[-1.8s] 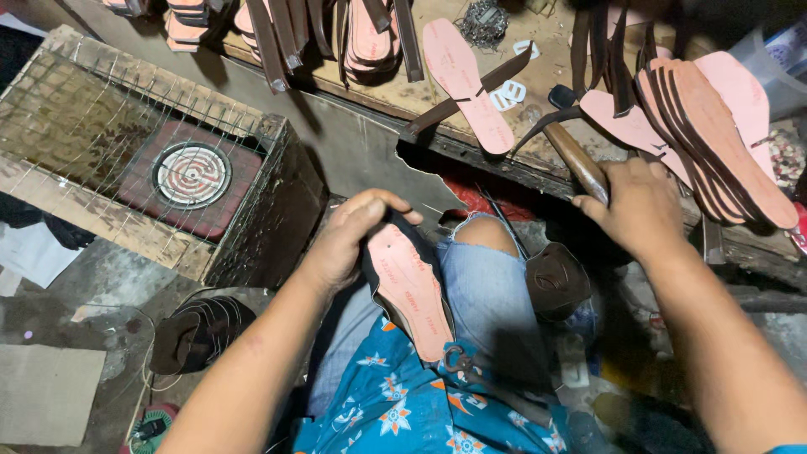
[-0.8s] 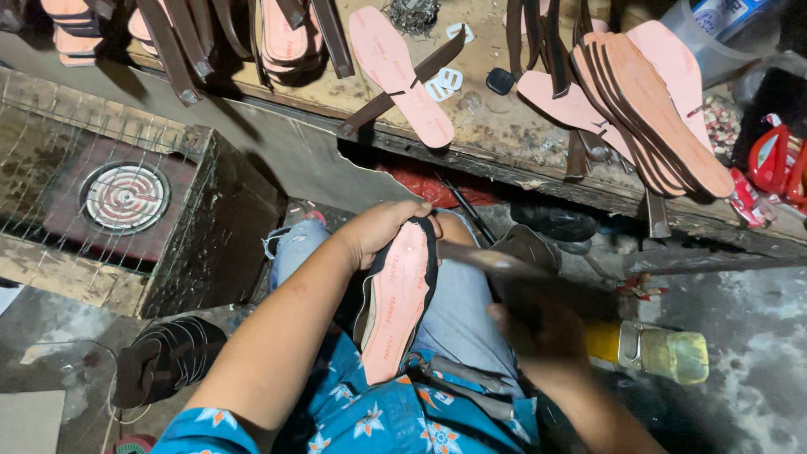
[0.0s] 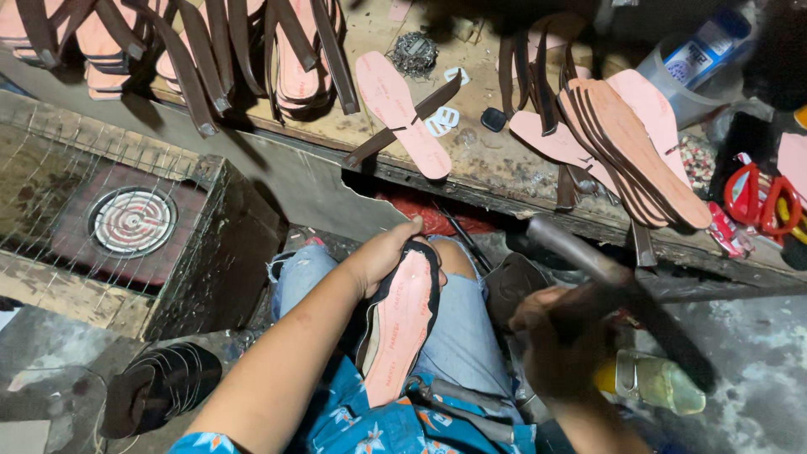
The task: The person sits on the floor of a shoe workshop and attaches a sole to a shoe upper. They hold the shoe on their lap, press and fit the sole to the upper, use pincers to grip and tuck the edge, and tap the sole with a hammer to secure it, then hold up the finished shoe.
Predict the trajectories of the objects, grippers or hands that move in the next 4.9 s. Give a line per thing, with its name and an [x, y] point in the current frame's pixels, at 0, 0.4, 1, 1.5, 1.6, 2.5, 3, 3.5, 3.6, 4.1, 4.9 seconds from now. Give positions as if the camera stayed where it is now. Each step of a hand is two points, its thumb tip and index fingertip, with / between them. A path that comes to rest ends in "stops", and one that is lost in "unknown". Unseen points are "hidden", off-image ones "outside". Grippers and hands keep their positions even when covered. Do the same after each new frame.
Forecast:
black shoe on a last with pink insole: [401, 320] [405, 323] [342, 300] [333, 309] [318, 309] [363, 279] [373, 291] [349, 243] [330, 241] [300, 258] [287, 282]
cobbler's hammer with wooden handle: [593, 300] [480, 287] [501, 284] [449, 319] [429, 285] [497, 264] [514, 303] [512, 186] [510, 179] [518, 191] [518, 191]
left hand: [421, 220]/[437, 265] [422, 214]/[443, 246] [360, 305]/[354, 269] [358, 319]/[349, 276] [339, 318]/[329, 279] [377, 297]/[357, 251] [441, 304]/[448, 266] [359, 242]/[345, 199] [337, 239]/[318, 198] [284, 234]/[267, 210] [274, 272]/[236, 249]
right hand: [506, 307]/[510, 316] [484, 308]/[506, 302] [507, 314]/[504, 265] [454, 336]/[447, 292] [457, 322]/[454, 268] [495, 291]/[511, 245] [525, 334]/[537, 294] [530, 217]/[523, 188] [525, 207]/[520, 179] [347, 296]/[350, 262] [370, 299]/[359, 290]

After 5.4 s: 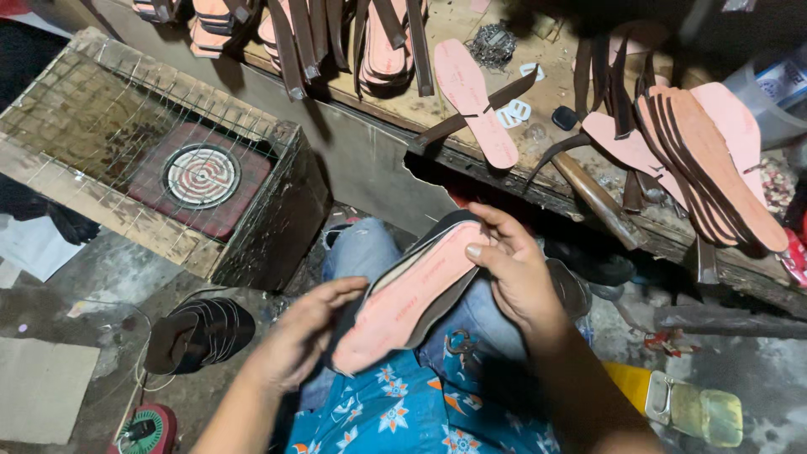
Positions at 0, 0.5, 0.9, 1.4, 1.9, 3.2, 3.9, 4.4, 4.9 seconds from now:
black shoe on a last with pink insole: [406, 293] [394, 310] [388, 309] [388, 313] [390, 315] [377, 279] [414, 285] [431, 302] [403, 262]
metal pincers with gray handles: [473, 353] [473, 353] [473, 353] [473, 353] hidden [451, 346] [474, 336] [499, 351] [458, 299]
left hand: [326, 304]/[369, 280] [381, 289]/[380, 269] [375, 293]/[362, 269] [378, 296]/[363, 246] [424, 306]/[391, 220] [397, 316]/[358, 235] [422, 319]/[399, 238] [434, 331]/[423, 261] [411, 289]/[382, 214]
right hand: [471, 253]/[471, 211] [428, 269]/[420, 229] [423, 258]/[415, 233] [418, 239]/[419, 234] [413, 262]/[415, 252] [452, 398]/[421, 346] [487, 381]/[463, 314] [507, 394]/[481, 360] [444, 318]/[448, 289]

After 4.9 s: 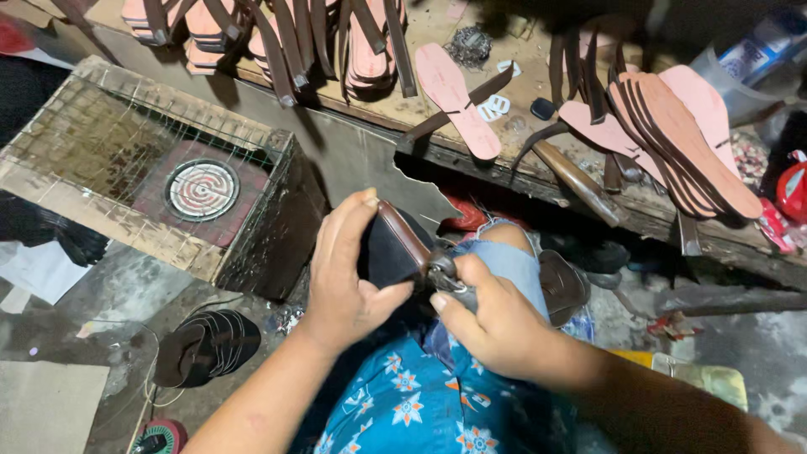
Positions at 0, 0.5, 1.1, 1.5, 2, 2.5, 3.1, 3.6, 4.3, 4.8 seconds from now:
black shoe on a last with pink insole: [395, 248] [363, 201] [341, 218] [360, 243] [373, 262] [366, 223] [427, 256] [428, 257] [433, 260] [460, 229]
metal pincers with gray handles: [451, 284] [408, 228] [398, 287] [435, 301] [445, 316] [417, 260] [490, 320] [496, 319] [510, 336] [506, 357]
left hand: [406, 276]/[371, 202] [377, 221]/[337, 160] [348, 246]/[323, 162] [354, 284]/[360, 188] [368, 303]/[383, 207] [371, 255]/[356, 171] [493, 270]/[503, 233] [487, 279]/[499, 245] [486, 293]/[512, 258] [476, 239]/[490, 188]
right hand: [438, 302]/[442, 276] [389, 233]/[398, 218] [399, 282]/[376, 278] [439, 288]/[405, 290] [450, 318]/[424, 330] [400, 268]/[409, 261] [488, 303]/[466, 296] [495, 312]/[476, 307] [499, 330]/[489, 326] [501, 382]/[502, 328]

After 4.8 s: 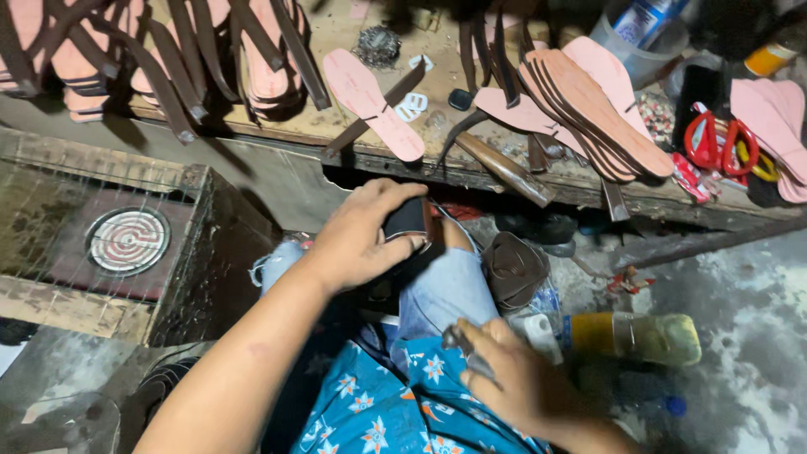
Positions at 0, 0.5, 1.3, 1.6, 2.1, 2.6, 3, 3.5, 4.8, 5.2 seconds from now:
black shoe on a last with pink insole: [397, 237] [338, 331] [354, 316] [381, 328] [362, 316] [335, 287] [382, 285] [353, 271] [366, 263] [365, 265]
metal pincers with gray handles: [469, 353] [456, 368] [456, 368] [456, 368] [456, 368] [456, 368] [456, 368] [456, 368] [372, 311] [377, 320]
left hand: [415, 244]/[419, 190] [338, 369]/[336, 283] [345, 324]/[352, 283] [384, 341]/[382, 308] [339, 301]/[359, 281] [300, 294]/[318, 281] [321, 312]/[277, 270] [330, 293]/[300, 273] [335, 318]/[335, 290] [331, 318]/[334, 289]
right hand: [469, 379]/[463, 324] [398, 305]/[377, 248] [385, 277]/[372, 228] [415, 306]/[381, 255] [388, 290]/[380, 233] [380, 360]/[389, 238] [405, 279]/[382, 242] [413, 256]/[404, 228] [386, 334]/[381, 290] [394, 342]/[396, 319]

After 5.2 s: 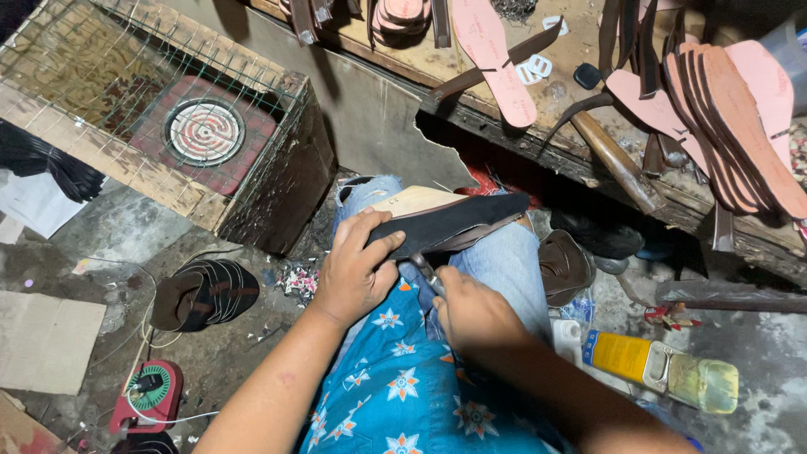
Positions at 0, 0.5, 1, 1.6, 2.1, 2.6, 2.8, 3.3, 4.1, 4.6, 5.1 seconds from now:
black shoe on a last with pink insole: [435, 221] [437, 218] [438, 218] [435, 215] [410, 248] [458, 237] [457, 225] [441, 230] [440, 232] [445, 221] [442, 232]
metal pincers with gray handles: [430, 277] [419, 269] [420, 265] [420, 258] [466, 258] [537, 266] [550, 260] [525, 265] [508, 274] [501, 274] [507, 263]
left hand: [387, 262]/[399, 235] [394, 258]/[392, 215] [401, 240]/[394, 202] [386, 251]/[384, 203] [373, 208]/[375, 193] [476, 226]/[472, 184] [460, 242]/[473, 203] [475, 237]/[478, 210] [475, 237]/[482, 207] [487, 194]/[475, 195] [462, 243]/[478, 221]
right hand: [437, 304]/[444, 282] [425, 294]/[437, 282] [439, 290]/[435, 267] [430, 282]/[432, 265] [462, 269]/[461, 249] [517, 273]/[519, 254] [527, 275]/[528, 256] [510, 286]/[520, 258] [505, 296]/[514, 264] [495, 298]/[504, 264] [503, 286]/[513, 254]

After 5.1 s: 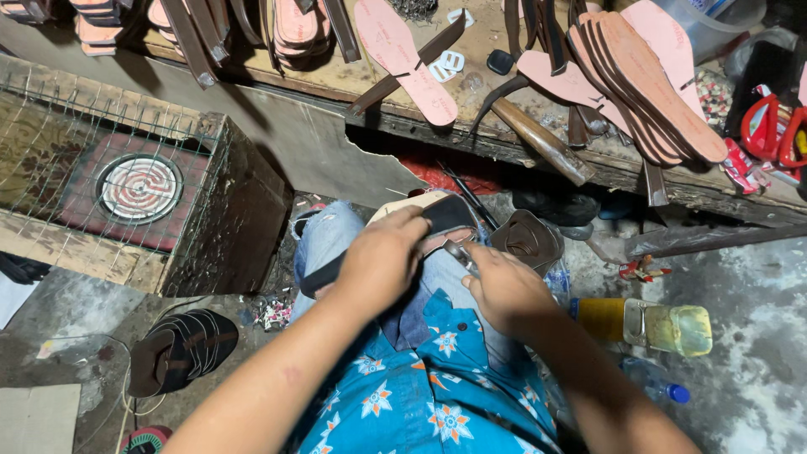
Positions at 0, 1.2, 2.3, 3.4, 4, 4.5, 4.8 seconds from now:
black shoe on a last with pink insole: [393, 242] [402, 236] [407, 232] [367, 227] stops
metal pincers with gray handles: [463, 259] [453, 240] [452, 251] [423, 280] [403, 273] [396, 281] [388, 271]
left hand: [416, 249]/[427, 223] [420, 236]/[404, 219] [431, 227]/[412, 225] [364, 249]/[356, 215] [365, 253]/[362, 225] [349, 264]/[362, 213] [356, 271]/[360, 218]
right hand: [467, 280]/[471, 246] [452, 254]/[470, 246] [471, 270]/[468, 257] [413, 285]/[401, 271] [397, 294]/[389, 275] [401, 302]/[383, 286] [396, 301]/[384, 255]

